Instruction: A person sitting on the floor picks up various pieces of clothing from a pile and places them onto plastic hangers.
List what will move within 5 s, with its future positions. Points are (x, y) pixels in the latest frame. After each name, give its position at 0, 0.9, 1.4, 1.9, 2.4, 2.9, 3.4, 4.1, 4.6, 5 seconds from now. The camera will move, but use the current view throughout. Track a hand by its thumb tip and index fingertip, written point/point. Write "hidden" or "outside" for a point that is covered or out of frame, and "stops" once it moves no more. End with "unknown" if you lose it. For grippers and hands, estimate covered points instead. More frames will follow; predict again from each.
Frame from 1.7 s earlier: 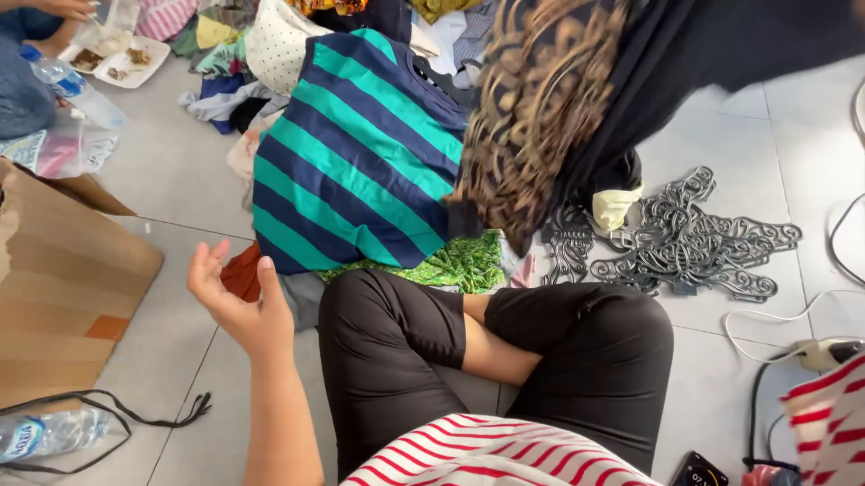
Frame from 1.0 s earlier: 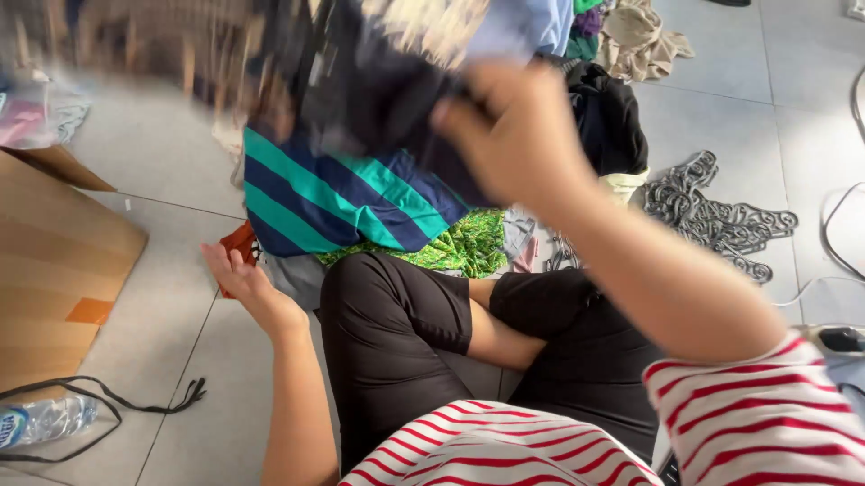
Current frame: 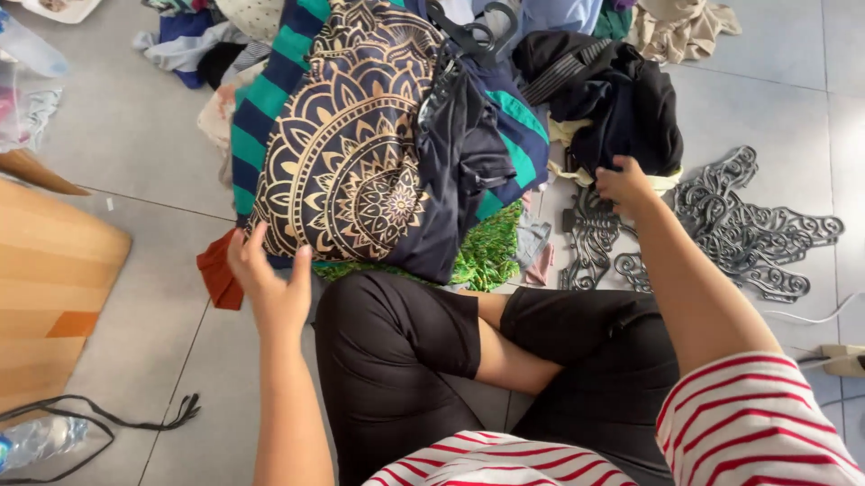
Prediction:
black butterfly plastic hanger: (723, 236) (723, 236) (723, 236) (723, 236) (718, 230) (746, 166) (494, 124) (519, 132) (508, 125) (508, 125)
pale yellow garment: (660, 185) (660, 185) (660, 185) (660, 185) (660, 185) (660, 185) (660, 185) (669, 159) (693, 137) (741, 92)
left hand: (311, 247)/(267, 220) (518, 230)/(524, 197) (514, 228)/(520, 199) (510, 236)/(517, 210) (505, 241)/(511, 216) (512, 237)/(516, 212) (507, 217)/(509, 209) (495, 209)/(498, 197) (489, 202)/(490, 190) (487, 205)/(489, 193)
right hand: (599, 167)/(619, 159) (576, 225)/(582, 222) (565, 226)/(577, 210) (660, 243)/(646, 245) (613, 247)/(678, 234) (644, 175)/(725, 178) (499, 229)/(520, 155) (618, 169)/(630, 171) (636, 170)/(675, 159) (599, 177)/(602, 179)

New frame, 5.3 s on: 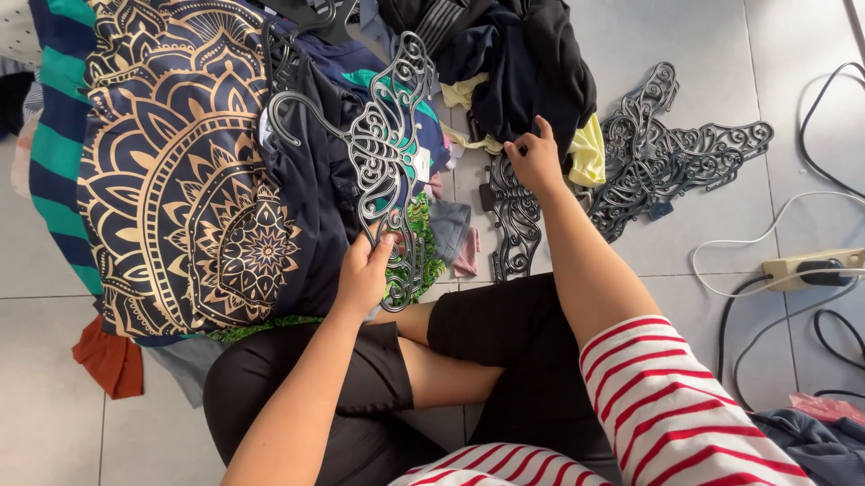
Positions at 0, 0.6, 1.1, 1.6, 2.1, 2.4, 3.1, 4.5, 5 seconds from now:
black butterfly plastic hanger: (385, 151) (387, 151) (385, 152) (374, 154) (373, 149) (394, 151) (387, 141) (271, 168) (271, 168)
navy top with studs: (520, 88) (524, 73) (524, 60) (589, 154) (429, 315) (422, 310) (422, 310) (496, 191) (404, 231)
black garment with gray stripes: (520, 20) (520, 20) (520, 20) (520, 20) (520, 20) (524, 86) (515, 64) (510, 94) (510, 94)
left hand: (395, 238)/(395, 221) (387, 242)/(395, 221) (387, 241)/(393, 219) (380, 236)/(391, 224) (375, 233)/(370, 215) (377, 236)/(373, 223) (373, 235)/(379, 212) (418, 247)/(410, 231) (290, 226)/(290, 204)
right hand: (506, 144)/(514, 147) (580, 80)/(553, 71) (666, 88)/(609, 57) (705, 115)/(679, 166) (500, 300)/(442, 248) (531, 162)/(541, 155) (494, 121)/(508, 89) (538, 161)/(517, 167) (540, 151)/(520, 155)

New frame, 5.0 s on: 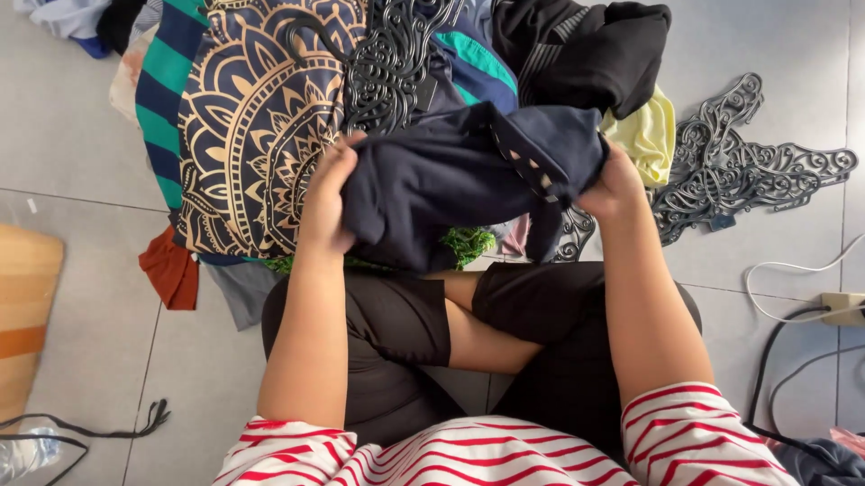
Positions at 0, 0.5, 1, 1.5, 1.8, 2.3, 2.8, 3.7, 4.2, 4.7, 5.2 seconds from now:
navy top with studs: (466, 175) (443, 180) (439, 181) (453, 190) (452, 190) (455, 188) (452, 191) (482, 199) (516, 164) (533, 170) (497, 173)
left hand: (363, 151)/(363, 134) (371, 152)/(350, 124) (393, 175)/(372, 153) (394, 183)/(377, 158) (395, 193)/(380, 171) (392, 191)/(375, 190) (404, 180)/(387, 160) (489, 238)/(493, 209) (467, 212)/(441, 180) (475, 229)/(476, 205) (450, 180)/(445, 195)
right hand: (604, 127)/(582, 129) (531, 158)/(534, 154) (521, 143)/(521, 148) (595, 101)/(589, 144) (627, 101)/(588, 104) (584, 121)/(586, 112) (532, 150)/(532, 134) (490, 195)/(474, 182) (599, 111)/(589, 119) (619, 123)/(606, 122) (573, 113)/(584, 91)

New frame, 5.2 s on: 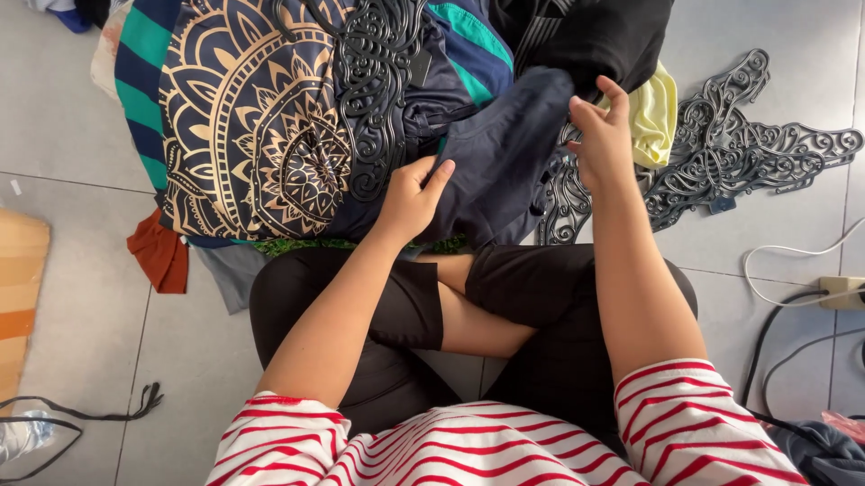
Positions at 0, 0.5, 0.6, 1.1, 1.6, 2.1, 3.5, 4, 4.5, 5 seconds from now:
navy top with studs: (500, 162) (497, 153) (497, 168) (514, 178) (529, 185) (523, 210) outside (480, 114) (439, 337) (455, 278)
left hand: (451, 168)/(446, 184) (475, 197)/(498, 155) (468, 190)/(486, 149) (435, 163)/(441, 142) (464, 199)/(440, 129) (467, 196)/(466, 180) (403, 337)/(409, 290) unknown
right hand: (580, 100)/(592, 77) (482, 185)/(485, 161) (480, 178)/(480, 168) (562, 117)/(563, 113) (568, 147)/(562, 178) (587, 127)/(571, 129) (701, 348)/(656, 288) outside (655, 303)/(644, 268) (611, 218)/(610, 198)

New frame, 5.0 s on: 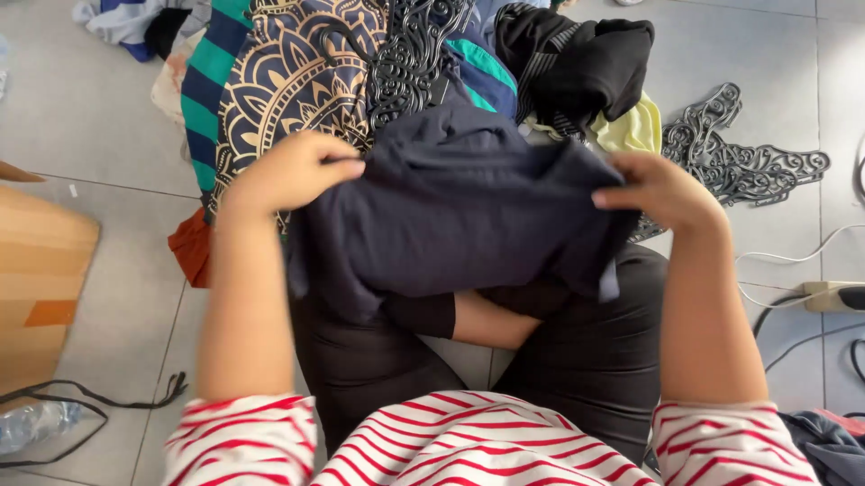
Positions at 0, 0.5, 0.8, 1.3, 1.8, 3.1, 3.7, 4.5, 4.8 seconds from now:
black butterfly plastic hanger: (408, 65) (408, 65) (408, 65) (398, 55) (273, 60) (489, 133) (538, 117) (511, 141) (483, 142)
navy top with studs: (459, 209) (457, 179) (443, 194) (443, 194) (443, 194) (443, 194) (449, 202) (444, 208) (441, 209)
left hand: (351, 179)/(352, 179) (384, 144)/(378, 139) (382, 136)/(377, 137) (379, 134)/(372, 133) (307, 123)/(307, 117) (400, 124)/(408, 113) (393, 137)/(389, 130) (409, 137)/(406, 146) (420, 139)/(417, 147)
right hand: (602, 210)/(601, 192) (560, 160)/(566, 152) (552, 167)/(580, 134) (531, 192)/(546, 161) (525, 222)/(528, 204) (551, 147)/(569, 158) (608, 130)/(620, 134) (573, 149)/(595, 147) (537, 149)/(561, 157)

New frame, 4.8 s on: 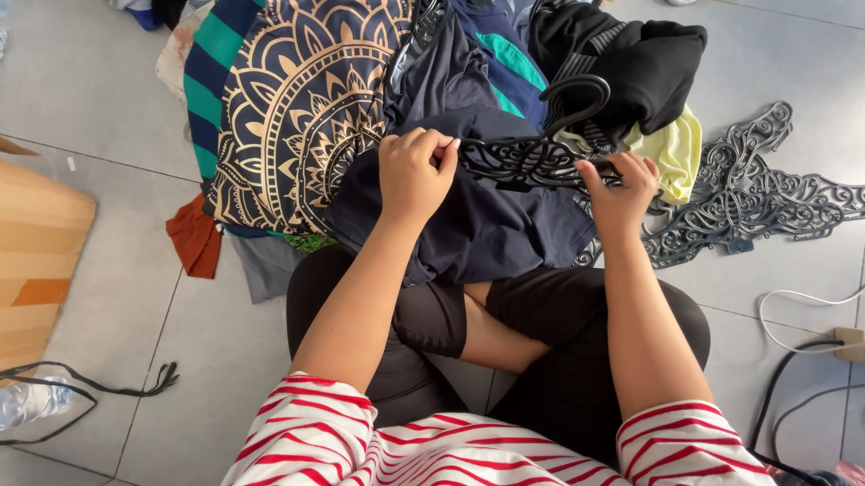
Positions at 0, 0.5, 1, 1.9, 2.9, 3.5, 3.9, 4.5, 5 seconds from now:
black butterfly plastic hanger: (527, 159) (515, 160) (514, 166) (526, 162) (506, 156) (487, 125) (482, 128) (481, 131) (478, 135)
left hand: (453, 143)/(449, 150) (460, 155)/(461, 131) (437, 146)/(447, 141) (451, 141)/(456, 141) (464, 154)/(462, 144) (434, 123)/(428, 120) (430, 121)/(425, 119) stops
right hand: (574, 160)/(598, 170) (567, 160)/(596, 168) (570, 164)/(600, 170) (571, 156)/(603, 161) (563, 154)/(588, 150) (661, 199)/(678, 201) (615, 186)/(626, 198) (687, 224)/(723, 237) (670, 221)/(696, 247)

